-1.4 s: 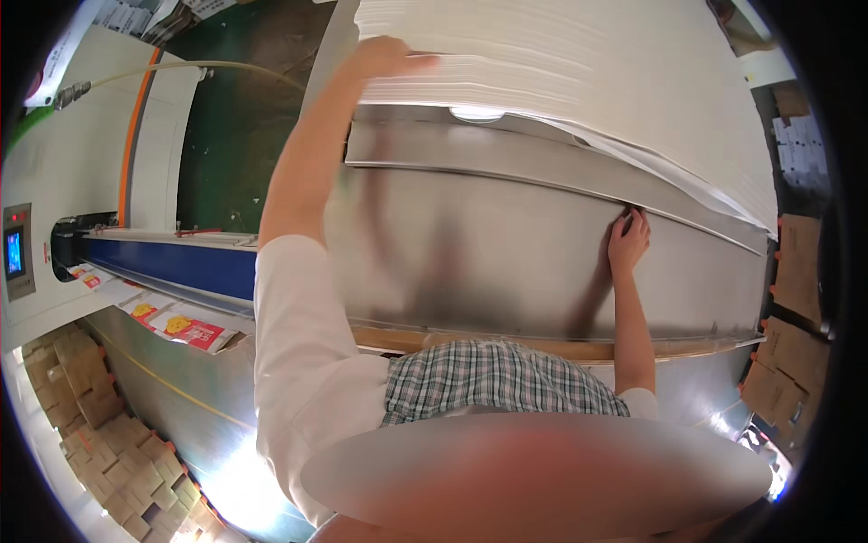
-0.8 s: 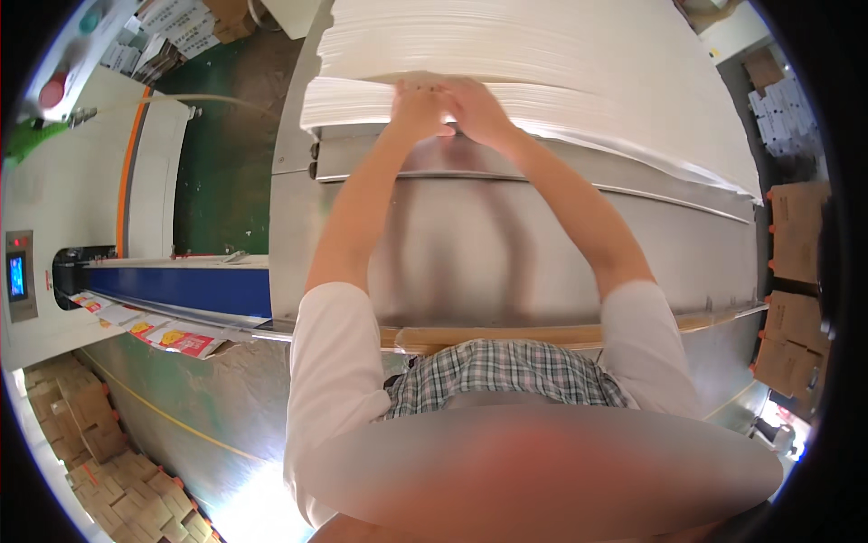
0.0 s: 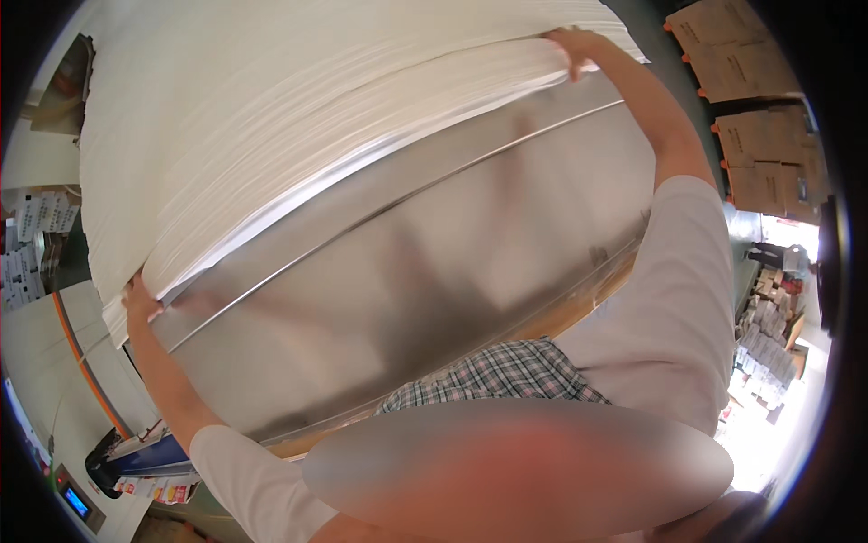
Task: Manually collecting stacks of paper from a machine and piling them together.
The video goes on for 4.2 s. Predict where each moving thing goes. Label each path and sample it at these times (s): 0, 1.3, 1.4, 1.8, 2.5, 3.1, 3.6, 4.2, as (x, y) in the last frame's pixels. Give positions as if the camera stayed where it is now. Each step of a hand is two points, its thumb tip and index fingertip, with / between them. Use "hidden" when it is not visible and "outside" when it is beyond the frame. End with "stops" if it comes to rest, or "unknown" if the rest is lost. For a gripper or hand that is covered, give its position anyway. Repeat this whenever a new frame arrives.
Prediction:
long stack of white folded paper: (332, 136) (401, 325) (408, 339) (405, 340) (397, 307) (331, 369) (270, 399) (250, 396)
left hand: (157, 311)/(137, 266) (197, 414)/(174, 401) (217, 425)/(197, 412) (222, 435)/(203, 409) (233, 408)/(229, 382) (251, 410)/(244, 378) (248, 409)/(245, 374) (229, 415)/(225, 392)
right hand: (578, 82)/(540, 39) (663, 163)/(663, 141) (659, 183)/(655, 163) (656, 191)/(643, 168) (627, 144)/(619, 125) (248, 330)/(250, 315) (174, 436)/(193, 433) (242, 383)/(240, 370)

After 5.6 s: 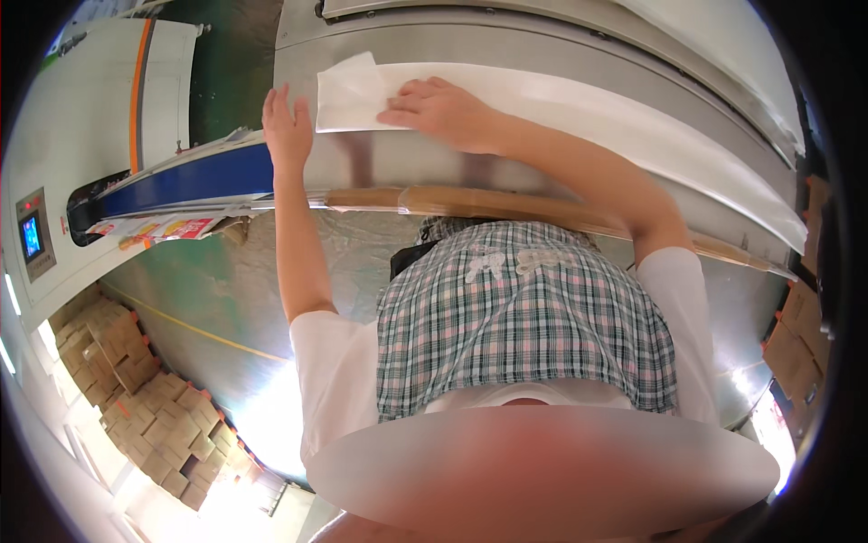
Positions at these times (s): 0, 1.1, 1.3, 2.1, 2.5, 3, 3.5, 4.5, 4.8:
long stack of white folded paper: (570, 111) (622, 140) (670, 159) (652, 161) (584, 173) (405, 153) (102, 133) stops
left hand: (308, 98)/(291, 84) (341, 106)/(329, 102) (452, 95)/(424, 86) (445, 110)/(419, 96) (512, 157)/(491, 130) (531, 169)/(519, 149) (452, 85)/(451, 68) outside outside
right hand: (417, 122)/(387, 114) (761, 200)/(764, 191) (779, 220)/(779, 218) (768, 182)/(760, 174) (728, 206)/(716, 184) (597, 165)/(580, 146) (596, 74)/(593, 72) (595, 76)/(599, 76) (597, 74)/(601, 74)

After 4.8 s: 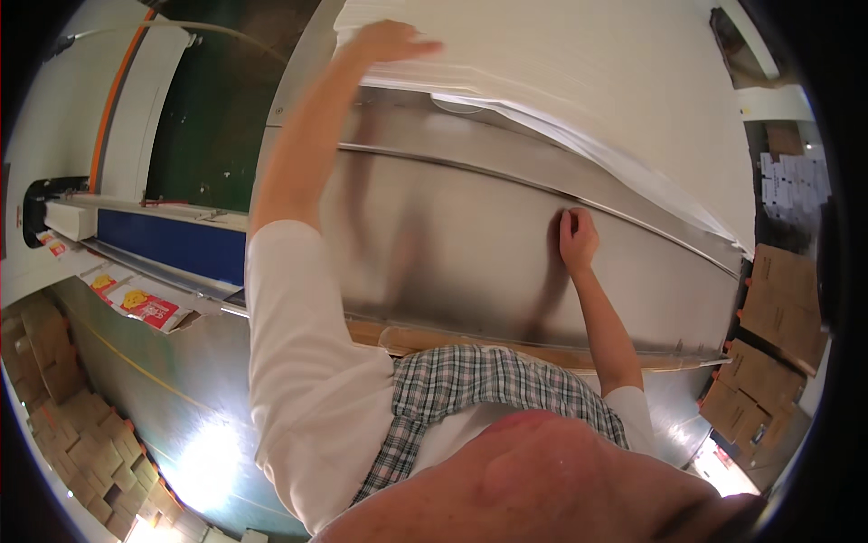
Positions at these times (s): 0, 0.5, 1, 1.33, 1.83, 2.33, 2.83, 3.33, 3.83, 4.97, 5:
long stack of white folded paper: (556, 106) (583, 127) (629, 152) (642, 165) (654, 178) (670, 282) (611, 332) (620, 268) (635, 282) (601, 260) (593, 265)
left hand: (433, 54)/(408, 40) (457, 116)/(462, 66) (413, 104)/(423, 44) (357, 102)/(378, 45) (358, 74)/(362, 31) (323, 178)/(323, 130) (323, 298)/(323, 260) (358, 194)/(368, 180) (582, 300)/(596, 286) (503, 190)/(482, 188) (499, 188)/(478, 188)
right hand: (568, 212)/(571, 212) (478, 88)/(480, 67) (682, 190)/(687, 167) (724, 247)/(724, 214) (742, 247)/(751, 233) (732, 309)/(741, 295) (703, 339)/(708, 325) (715, 297)/(705, 289) (660, 251)/(657, 239) (573, 270)/(572, 264) (583, 272)/(583, 266)

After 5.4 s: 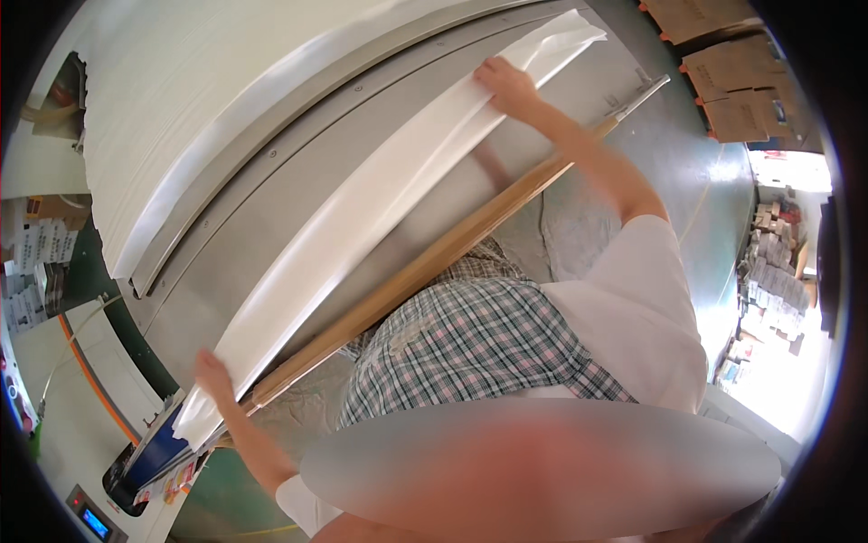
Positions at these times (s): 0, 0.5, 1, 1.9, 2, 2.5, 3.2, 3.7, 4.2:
long stack of white folded paper: (373, 201) (393, 165) (387, 171) (305, 304) (287, 331) (203, 416) stops
long stack of white folded paper: hidden hidden hidden hidden hidden hidden (206, 142) (195, 151) (234, 123)
left hand: (204, 349)/(208, 354) (215, 317)/(210, 326) (238, 296)/(227, 301) (253, 349)/(236, 345) (250, 349)/(235, 346) (298, 330)/(279, 317) (104, 254)/(108, 247) (112, 251)/(118, 245) (171, 204)/(155, 181)
right hand: (490, 91)/(477, 79) (545, 44)/(540, 31) (514, 31)/(510, 29) (455, 152)/(437, 150) (420, 180)/(407, 179) (292, 258)/(290, 254) (289, 193)/(291, 190) (290, 191)/(291, 188) (240, 190)/(241, 184)

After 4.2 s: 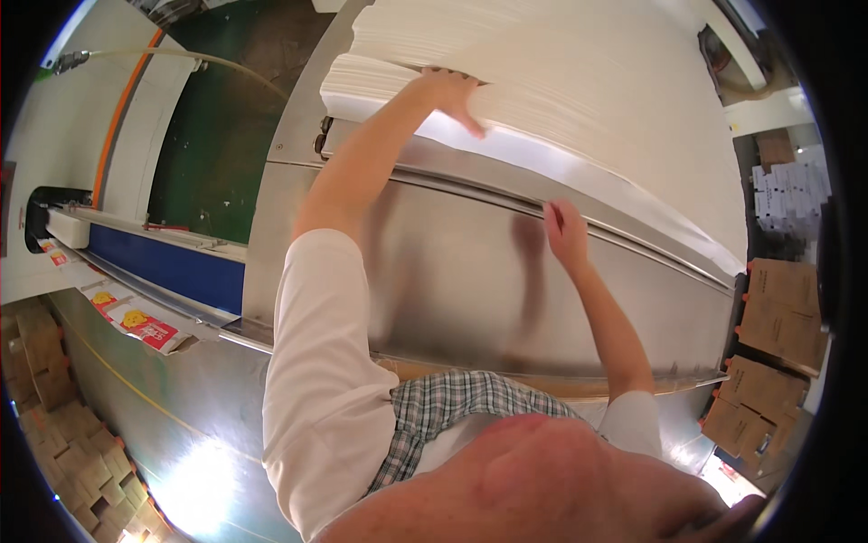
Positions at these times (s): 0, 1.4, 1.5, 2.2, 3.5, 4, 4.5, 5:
long stack of white folded paper: (549, 136) (649, 195) (652, 196) (638, 311) (630, 308) (615, 322) (597, 308) (616, 329)
left hand: (478, 126)/(473, 85) (361, 132)/(374, 85) (361, 121)/(373, 75) (334, 235)/(339, 195) (488, 290)/(500, 274) (481, 305)/(491, 291) (354, 194)/(343, 186) (450, 249)/(434, 254)
right hand: (548, 208)/(550, 204) (725, 261)/(730, 238) (727, 260)/(734, 239) (725, 336)/(736, 321) (708, 307)/(712, 294) (575, 303)/(575, 298) (579, 310)/(580, 303) (645, 324)/(651, 314)

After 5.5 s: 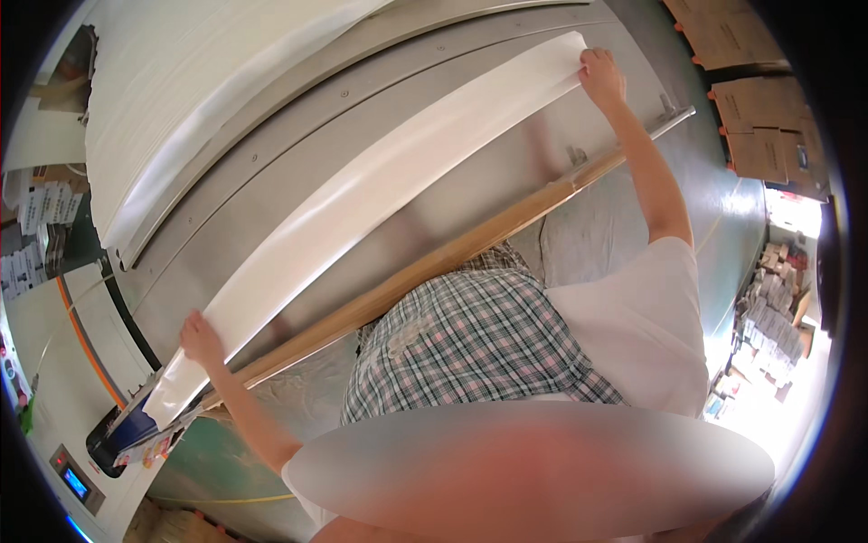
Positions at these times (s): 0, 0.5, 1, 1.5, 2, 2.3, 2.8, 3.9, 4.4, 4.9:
long stack of white folded paper: (373, 187) (372, 183) (303, 273) (220, 351) (155, 419) (155, 419) (155, 419) (155, 419) hidden hidden
long stack of white folded paper: hidden hidden hidden hidden hidden hidden (189, 135) (208, 130) (267, 76) (310, 58)
left hand: (194, 314)/(193, 318) (207, 302)/(204, 305) (224, 350)/(202, 347) (231, 345)/(216, 341) (218, 327)/(208, 319) (114, 258)/(111, 254) (97, 231)/(104, 222) (165, 202)/(145, 173) (147, 233)/(126, 198) (129, 272)/(115, 240)
right hand: (585, 69)/(582, 61) (564, 40)/(562, 35) (493, 125)/(470, 114) (318, 262)/(317, 252) (261, 198)/(263, 193) (265, 195)/(267, 191) (272, 197)/(275, 195) (141, 188)/(137, 174) (324, 13)/outside outside

